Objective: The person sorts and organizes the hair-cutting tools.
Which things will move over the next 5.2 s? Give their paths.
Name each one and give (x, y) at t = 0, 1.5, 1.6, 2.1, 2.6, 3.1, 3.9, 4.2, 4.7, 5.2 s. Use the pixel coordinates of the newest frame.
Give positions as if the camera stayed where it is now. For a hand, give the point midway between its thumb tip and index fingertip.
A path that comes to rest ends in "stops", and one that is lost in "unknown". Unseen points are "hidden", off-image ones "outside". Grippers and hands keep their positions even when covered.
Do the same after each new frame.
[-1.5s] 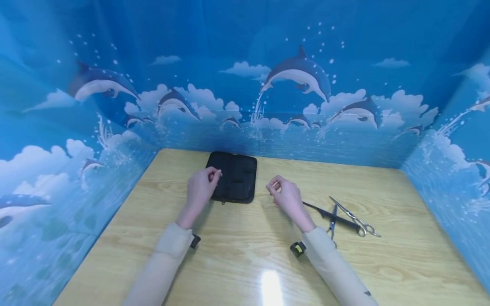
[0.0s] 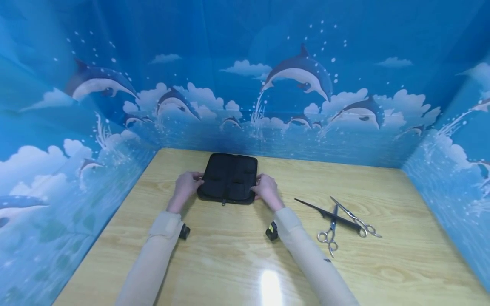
black zippered tool case: (228, 178) (238, 184) (240, 185) (246, 187) (251, 190) (258, 196) (266, 203) (269, 206) (272, 211) (273, 216)
left hand: (202, 177) (211, 184) (213, 185) (219, 188) (224, 191) (231, 196) (238, 205) (240, 208) (243, 213) (243, 218)
right hand: (254, 182) (264, 189) (266, 190) (272, 192) (279, 196) (287, 201) (296, 208) (299, 212) (301, 217) (303, 222)

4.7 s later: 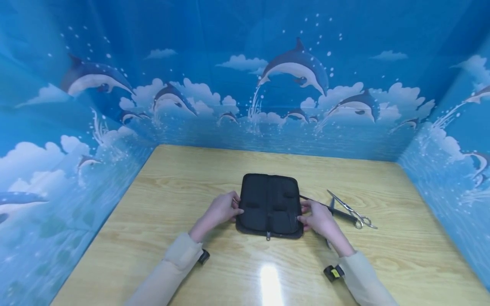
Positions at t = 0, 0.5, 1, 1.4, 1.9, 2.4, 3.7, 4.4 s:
black tail comb: (332, 211) (332, 211) (332, 211) (332, 211) (332, 211) (332, 211) (333, 205) (329, 197)
left hand: (241, 208) (241, 212) (241, 213) (241, 211) (240, 207) (241, 202) (241, 203) (241, 185)
right hand: (299, 211) (300, 216) (300, 217) (300, 216) (327, 202) (343, 210) (350, 210) (340, 200)

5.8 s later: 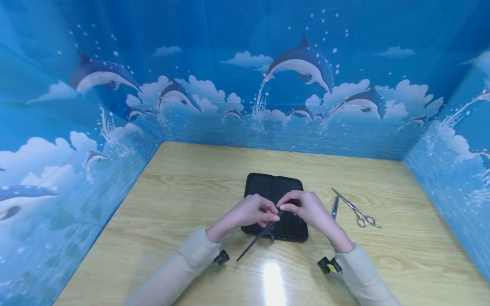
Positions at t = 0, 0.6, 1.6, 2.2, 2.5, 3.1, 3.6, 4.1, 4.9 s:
black tail comb: (267, 228) (270, 213) (254, 166) (256, 169) (257, 173) (257, 180) (257, 185) (257, 189) (257, 190)
left hand: (278, 219) (278, 203) (252, 154) (254, 159) (256, 163) (256, 170) (257, 174) (257, 172) (255, 165)
right hand: (279, 207) (288, 185) (304, 212) stops

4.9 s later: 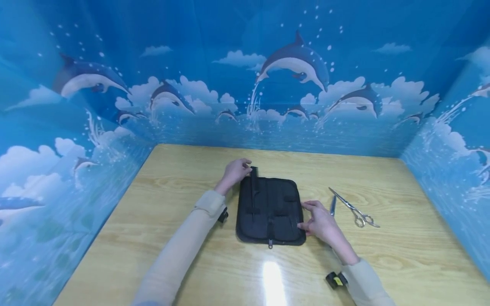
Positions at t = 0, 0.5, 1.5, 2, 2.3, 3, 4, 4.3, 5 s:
left hand: (251, 166) (254, 172) (253, 180) (252, 184) (252, 183) (252, 184) (240, 192) stops
right hand: (300, 215) (300, 215) (300, 214) (300, 215) (300, 215) (300, 214) (347, 202) (348, 207) (352, 207)

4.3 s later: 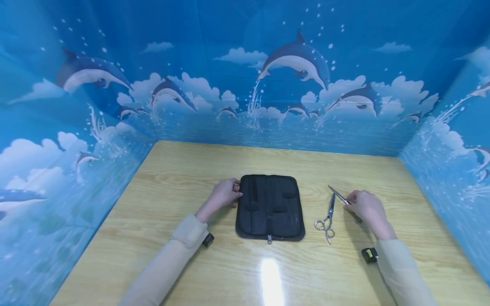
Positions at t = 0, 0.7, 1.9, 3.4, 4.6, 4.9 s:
silver hair-cutting scissors: (350, 205) (353, 202) (284, 198) (273, 215) (277, 237) (277, 238)
left hand: (240, 189) (240, 189) (281, 206) (272, 222) (273, 246) (273, 249)
right hand: (347, 205) (351, 204) (282, 192) (294, 213) (293, 218) (293, 218)

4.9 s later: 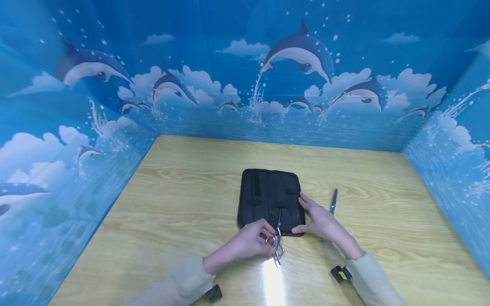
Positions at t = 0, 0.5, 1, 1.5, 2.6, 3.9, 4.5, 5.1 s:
silver hair-cutting scissors: (278, 234) (279, 230) (279, 229) (281, 223) (281, 212) (281, 202) stops
left hand: (274, 245) (274, 239) (273, 236) (276, 233) (275, 226) (277, 212) stops

